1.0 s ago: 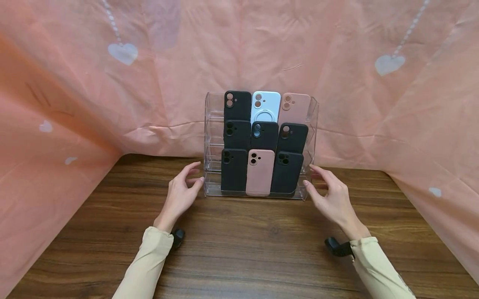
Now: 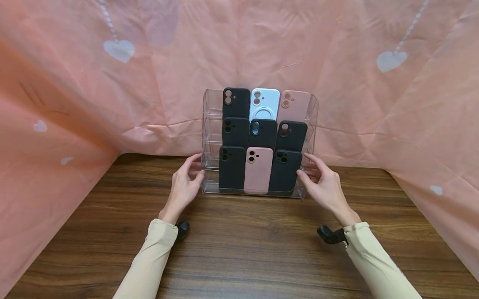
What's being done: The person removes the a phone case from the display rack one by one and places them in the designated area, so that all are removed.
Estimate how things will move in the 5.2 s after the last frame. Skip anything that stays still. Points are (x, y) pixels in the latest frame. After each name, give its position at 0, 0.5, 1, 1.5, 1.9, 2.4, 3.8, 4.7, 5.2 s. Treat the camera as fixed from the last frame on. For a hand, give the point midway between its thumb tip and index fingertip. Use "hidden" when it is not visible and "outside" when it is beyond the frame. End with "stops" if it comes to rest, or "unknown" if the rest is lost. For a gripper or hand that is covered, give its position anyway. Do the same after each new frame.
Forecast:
black phone case with square camera cutout: (285, 170) (285, 170) (285, 170) (283, 172) (284, 171) (287, 162) (271, 192) (248, 213) (239, 218)
right hand: (306, 163) (302, 160) (303, 161) (301, 164) (302, 162) (307, 154) (291, 176) (265, 193) (254, 196)

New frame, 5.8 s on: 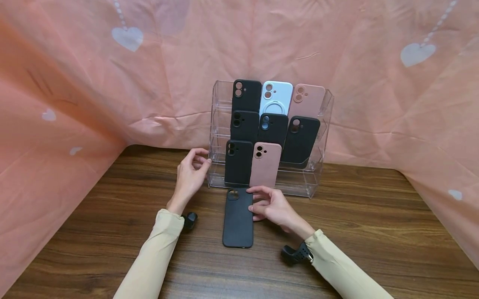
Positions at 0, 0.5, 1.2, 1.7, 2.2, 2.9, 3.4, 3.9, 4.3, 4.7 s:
right hand: (252, 200) (247, 203) (245, 204) (245, 205) (253, 194) (282, 167) (285, 163) (283, 163) stops

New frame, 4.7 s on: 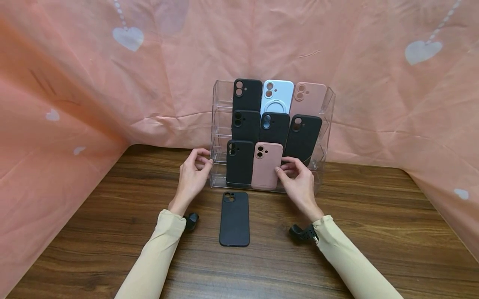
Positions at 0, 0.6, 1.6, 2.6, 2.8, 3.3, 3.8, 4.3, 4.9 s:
pink phone case: (267, 166) (267, 167) (269, 159) (270, 174) (270, 178) (273, 189) (274, 199) (271, 209) (267, 216)
right hand: (284, 164) (283, 165) (287, 159) (289, 172) (289, 177) (292, 183) (292, 191) (287, 199) (281, 210)

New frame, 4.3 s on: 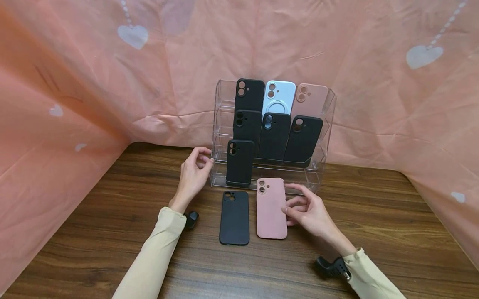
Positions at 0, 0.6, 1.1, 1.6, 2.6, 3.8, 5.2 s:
pink phone case: (272, 208) (267, 216) stops
right hand: (288, 198) (281, 209) (276, 214) (275, 215) (280, 191) (271, 155) (256, 148)

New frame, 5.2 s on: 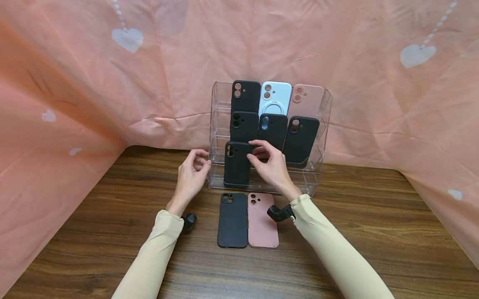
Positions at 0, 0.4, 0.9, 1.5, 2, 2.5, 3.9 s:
black phone case: (238, 164) (237, 166) (240, 165) (247, 160) (254, 167) (261, 177) (288, 203)
right hand: (253, 149) (253, 154) (257, 153) (267, 149) (274, 153) (281, 160) (305, 181)

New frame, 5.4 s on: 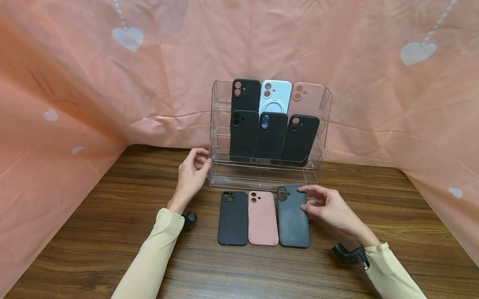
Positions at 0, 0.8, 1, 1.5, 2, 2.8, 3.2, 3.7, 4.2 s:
right hand: (304, 200) (302, 207) (302, 207) (301, 207) (303, 205) (311, 180) (318, 165) (322, 148) (324, 132)

